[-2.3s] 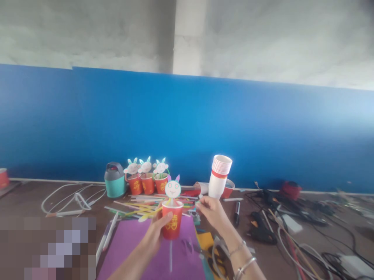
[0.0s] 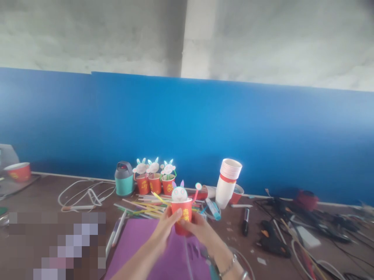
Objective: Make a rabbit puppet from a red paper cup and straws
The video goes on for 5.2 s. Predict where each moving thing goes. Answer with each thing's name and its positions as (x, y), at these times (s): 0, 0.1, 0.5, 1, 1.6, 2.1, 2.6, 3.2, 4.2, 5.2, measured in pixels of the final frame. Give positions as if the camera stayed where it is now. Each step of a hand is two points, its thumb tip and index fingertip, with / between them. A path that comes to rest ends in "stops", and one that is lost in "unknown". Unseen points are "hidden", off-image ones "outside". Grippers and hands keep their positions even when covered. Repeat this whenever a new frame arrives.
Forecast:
red paper cup rabbit puppet with purple ears and straws: (182, 213) (186, 212) (186, 212) (186, 210) (187, 211) (187, 210) (184, 212) (178, 207) (180, 208) (197, 239)
left hand: (182, 208)/(183, 202) (170, 199)/(171, 191) (164, 195)/(162, 192) (163, 194)/(160, 196) (167, 195)/(164, 199) (166, 194)/(164, 192) (187, 211)/(188, 205) (180, 204)/(182, 201) (183, 207)/(182, 199) (200, 250)/(206, 227)
right hand: (180, 218)/(178, 214) (183, 215)/(180, 213) (184, 216)/(183, 214) (183, 219)/(183, 210) (184, 221)/(184, 210) (184, 221)/(184, 209) (182, 222)/(181, 206) (182, 243)/(184, 249) (181, 240)/(186, 246) (201, 205)/(198, 203)

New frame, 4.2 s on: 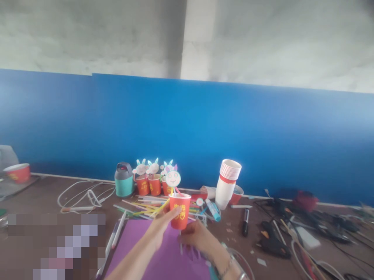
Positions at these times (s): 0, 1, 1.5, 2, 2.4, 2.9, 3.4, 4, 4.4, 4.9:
red paper cup rabbit puppet with purple ears and straws: (179, 208) (197, 239) (196, 238) (197, 240) (196, 240) (177, 209) (174, 207) (179, 211) stops
left hand: (183, 208)/(182, 200) (200, 251)/(206, 227) (199, 247)/(206, 226) (198, 251)/(206, 225) (198, 247)/(205, 230) (179, 204)/(179, 199) (175, 202)/(176, 198) (180, 208)/(181, 200) (180, 208)/(181, 201) (181, 208)/(182, 203)
right hand: (181, 241)/(186, 246) (200, 206)/(198, 204) (202, 210)/(200, 212) (207, 208)/(205, 206) (205, 206)/(201, 206) (187, 243)/(193, 255) (189, 266)/(188, 271) (186, 251)/(186, 257) (181, 271)/(181, 279) (179, 277)/(181, 279)

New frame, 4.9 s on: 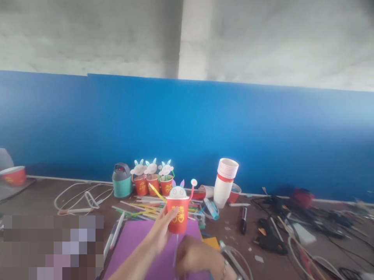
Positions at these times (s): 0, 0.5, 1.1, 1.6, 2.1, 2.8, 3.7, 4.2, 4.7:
red paper cup rabbit puppet with purple ears and straws: (178, 212) (178, 213) (179, 214) (177, 212) (182, 216) (182, 229) (183, 229) (185, 229) (186, 231)
left hand: (179, 208)/(180, 203) (178, 208)/(179, 204) (180, 209)/(182, 206) (178, 207)/(180, 203) (172, 202)/(174, 196) (176, 205)/(177, 209) (177, 208)/(176, 217) (176, 205)/(173, 208) (173, 202)/(173, 206)
right hand: (178, 277)/(179, 279) (176, 279)/outside (180, 263)/(179, 267) (179, 276)/(182, 273) (179, 228)/(179, 217) (171, 201)/(173, 204) (175, 207)/(180, 209) (172, 201)/(175, 203) (174, 203)/(173, 204)

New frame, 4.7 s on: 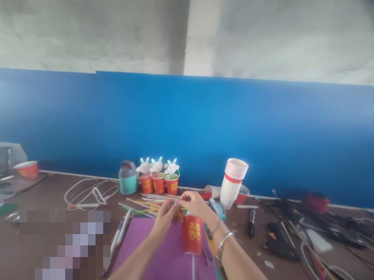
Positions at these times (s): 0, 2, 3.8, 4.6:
red paper cup rabbit puppet with purple ears and straws: (192, 231) (180, 204) (184, 210) (186, 212)
left hand: (179, 202)/(179, 205) (178, 201)/(184, 199) (185, 207)/(187, 208) unknown
right hand: (180, 202)/(179, 203) (181, 231)/(184, 235) (181, 227)/(183, 240) (179, 229)/(177, 238)

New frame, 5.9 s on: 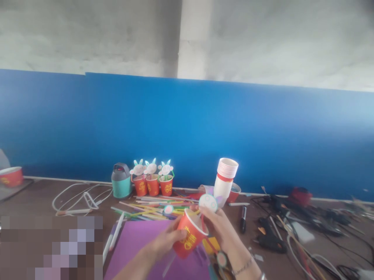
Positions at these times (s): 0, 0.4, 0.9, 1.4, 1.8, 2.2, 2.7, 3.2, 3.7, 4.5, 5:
red paper cup rabbit puppet with purple ears and straws: (190, 232) (191, 231) (176, 207) (176, 210) (175, 209) (173, 206) (175, 207) (176, 208) (178, 209) stops
left hand: (188, 232)/(194, 217) (189, 232)/(195, 216) (173, 203)/(177, 198) (179, 209)/(176, 198) (177, 207)/(175, 196) (174, 206)/(173, 196) (177, 206)/(176, 196) (177, 207)/(177, 198) (179, 209)/(179, 200) stops
right hand: (199, 206)/(195, 205) (198, 206)/(193, 205) (194, 214)/(204, 232) (194, 206)/(193, 207) (190, 210)/(189, 209) (173, 257)/(174, 266) (175, 265)/(179, 271) (178, 272)/(180, 278) (177, 260)/(178, 268) (177, 253)/(175, 263) (177, 271)/(181, 277)

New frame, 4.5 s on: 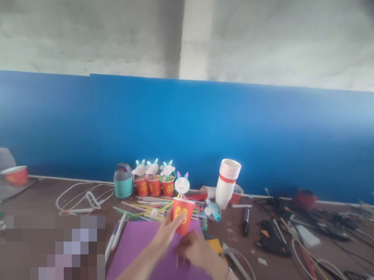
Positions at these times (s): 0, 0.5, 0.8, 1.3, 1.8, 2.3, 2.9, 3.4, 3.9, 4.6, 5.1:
red paper cup rabbit puppet with purple ears and straws: (182, 214) (181, 212) (181, 212) (181, 212) (186, 215) (186, 218) (186, 215) (175, 207) (175, 207) (180, 212) (181, 215)
left hand: (184, 212)/(183, 204) (182, 211)/(182, 202) (183, 211)/(182, 203) (182, 211)/(182, 203) (183, 215)/(185, 203) (171, 200)/(174, 204) (180, 208)/(182, 201) (177, 203)/(176, 200) (176, 202)/(175, 199) (182, 207)/(182, 198) (182, 209)/(182, 202)
right hand: (179, 255)/(177, 264) (179, 273)/(182, 279) (179, 267)/(179, 274) outside (187, 213)/(183, 207) (186, 215)/(186, 205) (186, 216)/(186, 205) (176, 239)/(179, 254) (172, 252)/(180, 266) (174, 240)/(176, 252) (173, 242)/(176, 255)

